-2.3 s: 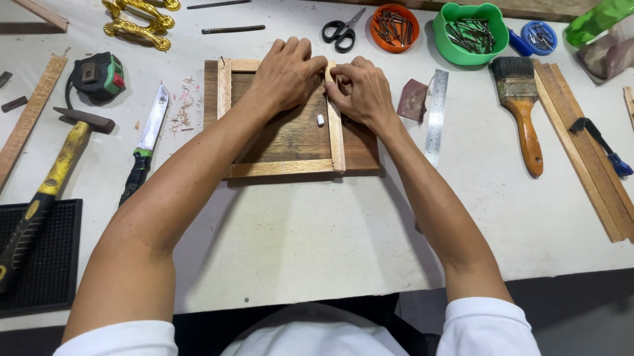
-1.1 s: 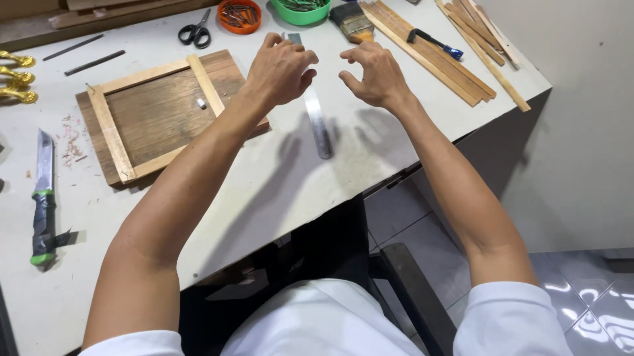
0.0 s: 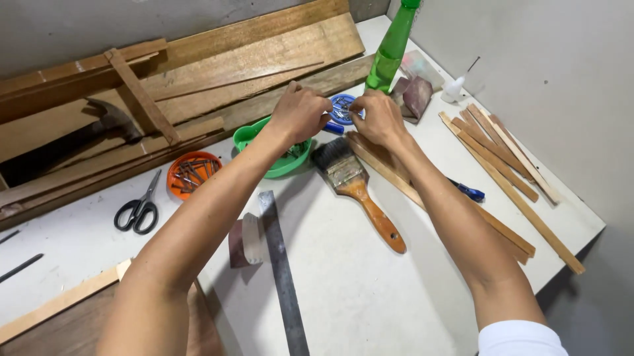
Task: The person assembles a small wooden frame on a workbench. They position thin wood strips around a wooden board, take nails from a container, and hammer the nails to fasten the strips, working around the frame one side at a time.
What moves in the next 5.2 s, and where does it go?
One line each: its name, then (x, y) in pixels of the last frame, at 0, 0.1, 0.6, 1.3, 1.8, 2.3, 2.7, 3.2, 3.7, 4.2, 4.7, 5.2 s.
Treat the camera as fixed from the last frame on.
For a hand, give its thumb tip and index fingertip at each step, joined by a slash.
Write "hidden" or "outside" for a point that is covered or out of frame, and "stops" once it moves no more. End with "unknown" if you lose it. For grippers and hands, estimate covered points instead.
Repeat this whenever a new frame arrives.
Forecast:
small thin nail: hidden hidden hidden (336, 97) (296, 155) (230, 235) (141, 288) (128, 264) (155, 223) stops
left hand: (326, 119)/(326, 116) (328, 109)/(328, 107) (326, 105)/(331, 104) (335, 98)/(332, 97) (287, 176)/(285, 170) (206, 287)/(198, 281) (101, 352)/(94, 352) (87, 299)/(87, 299) (114, 249)/(113, 239) (128, 253)/(128, 240) (134, 254)/(133, 242) (133, 251)/(135, 239)
right hand: (352, 115)/(352, 110) (349, 110)/(350, 106) (340, 105)/(343, 106) (343, 100)/(344, 93) (299, 169)/(308, 164) (219, 284)/(226, 275) (112, 351)/(109, 354) (103, 307)/(101, 306) (133, 244)/(136, 238) (130, 249)/(134, 243) (130, 241)/(131, 235) (130, 243)/(129, 241)

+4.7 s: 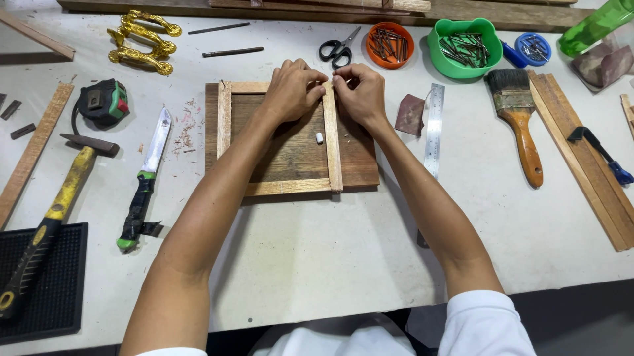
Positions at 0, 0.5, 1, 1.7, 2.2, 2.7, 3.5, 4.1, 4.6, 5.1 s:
yellow and black handled hammer: (55, 212) (55, 212) (55, 212) (55, 212) (55, 212) (55, 212) (28, 204) (12, 212) (83, 159) (211, 116)
small thin nail: (332, 76) (327, 81) (330, 78) (317, 84) stops
left hand: (325, 92)/(323, 83) (327, 88)/(326, 81) (332, 76)/(325, 88) (311, 76)/(307, 72) (248, 107)/(244, 83) (98, 172)/(82, 147) (46, 197)/(22, 191) (10, 200)/(12, 188) (106, 158)/(95, 141) (251, 115)/(237, 104)
right hand: (336, 76)/(337, 72) (331, 79)/(330, 77) (329, 82)/(325, 79) (331, 81)/(327, 71) (290, 99)/(281, 75) (132, 159)/(99, 138) (51, 182)/(14, 170) (34, 179)/(20, 173) (135, 136)/(117, 121) (271, 107)/(259, 82)

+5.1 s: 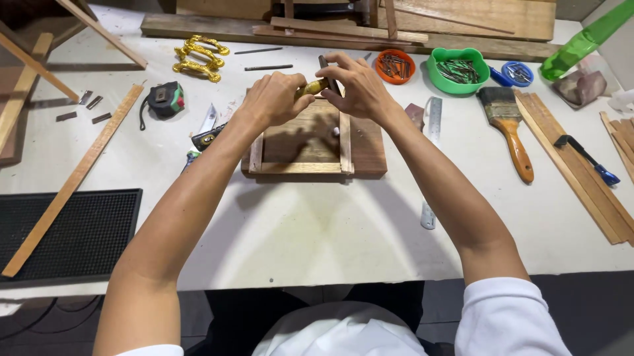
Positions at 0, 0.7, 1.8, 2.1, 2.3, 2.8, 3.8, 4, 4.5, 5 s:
yellow and black handled hammer: (274, 107) (286, 97) (295, 99) (294, 98) (300, 95) (295, 98) (299, 103) (296, 99) (304, 88) (299, 105)
left hand: (311, 100)/(299, 93) (327, 82)/(317, 76) (332, 79)/(337, 68) (331, 79)/(338, 67) (335, 74)/(341, 66) (333, 75)/(340, 63) (336, 82)/(342, 74) (334, 76)/(340, 64) (339, 69)/(348, 46) (338, 83)/(340, 79)
right hand: (326, 94)/(321, 74) (355, 94)/(355, 86) (352, 90)/(352, 90) stops

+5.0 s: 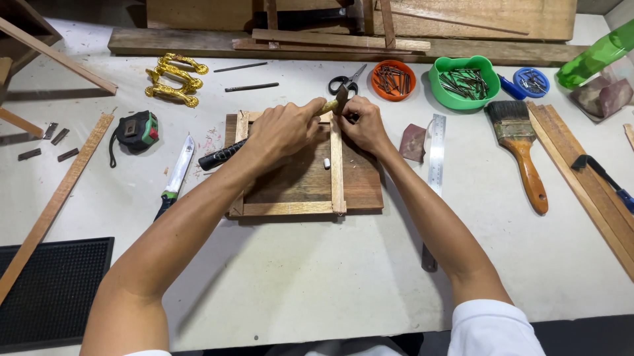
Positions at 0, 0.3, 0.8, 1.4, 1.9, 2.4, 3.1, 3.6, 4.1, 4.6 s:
yellow and black handled hammer: (280, 128) (275, 123) (276, 125) (286, 111) (277, 125) (277, 120) (277, 125) (270, 136) (185, 173) (78, 238)
left hand: (317, 116)/(320, 109) (310, 113)/(318, 97) (311, 113)/(319, 99) (318, 99)/(324, 72) (311, 109)/(317, 102) (313, 107)/(319, 89) (311, 111)/(314, 97) (303, 121)/(301, 115) (227, 150)/(220, 142) (131, 206)/(121, 197)
right hand: (334, 117)/(336, 116) (331, 120)/(336, 110) (330, 123)/(333, 112) (328, 125)/(331, 115) (329, 121)/(333, 113) (321, 130)/(331, 112) (324, 128)/(331, 112) (331, 120)/(333, 103) (253, 138)/(240, 110) (164, 196)/(145, 171)

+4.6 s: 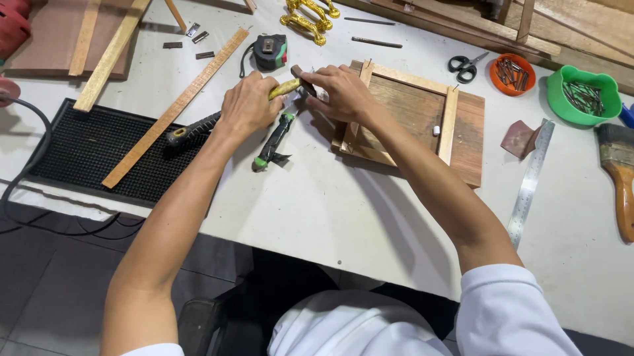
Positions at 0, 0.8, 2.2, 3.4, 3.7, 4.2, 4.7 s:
left hand: (281, 100)/(274, 90) (301, 109)/(298, 92) (438, 172)/(443, 160) (439, 175)/(443, 165) (444, 174)/(444, 167) (445, 169)/(444, 162) (447, 165)/(442, 159)
right hand: (307, 101)/(300, 74) (321, 113)/(316, 90) (458, 148)/(448, 141) (450, 153)/(449, 143) (451, 154)/(451, 144) (448, 176)/(453, 151) (454, 166)/(455, 149)

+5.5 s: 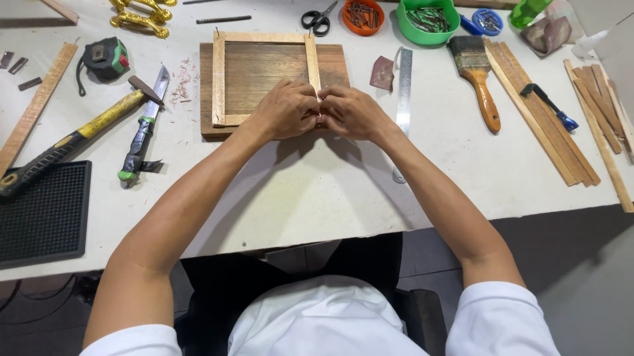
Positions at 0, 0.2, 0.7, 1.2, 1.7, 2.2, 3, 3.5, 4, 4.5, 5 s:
left hand: (320, 121)/(314, 115) (322, 114)/(321, 104) (394, 111)/(399, 98) (447, 114)/(452, 102) (489, 53)/(490, 42) (497, 0)/outside (491, 6)/(487, 12) outside outside outside outside
right hand: (324, 118)/(325, 111) (336, 112)/(331, 98) (430, 120)/(431, 103) (482, 118)/(485, 104) (512, 58)/(516, 45) (518, 13)/(515, 7) (502, 20)/(500, 21) (510, 8)/outside outside outside outside

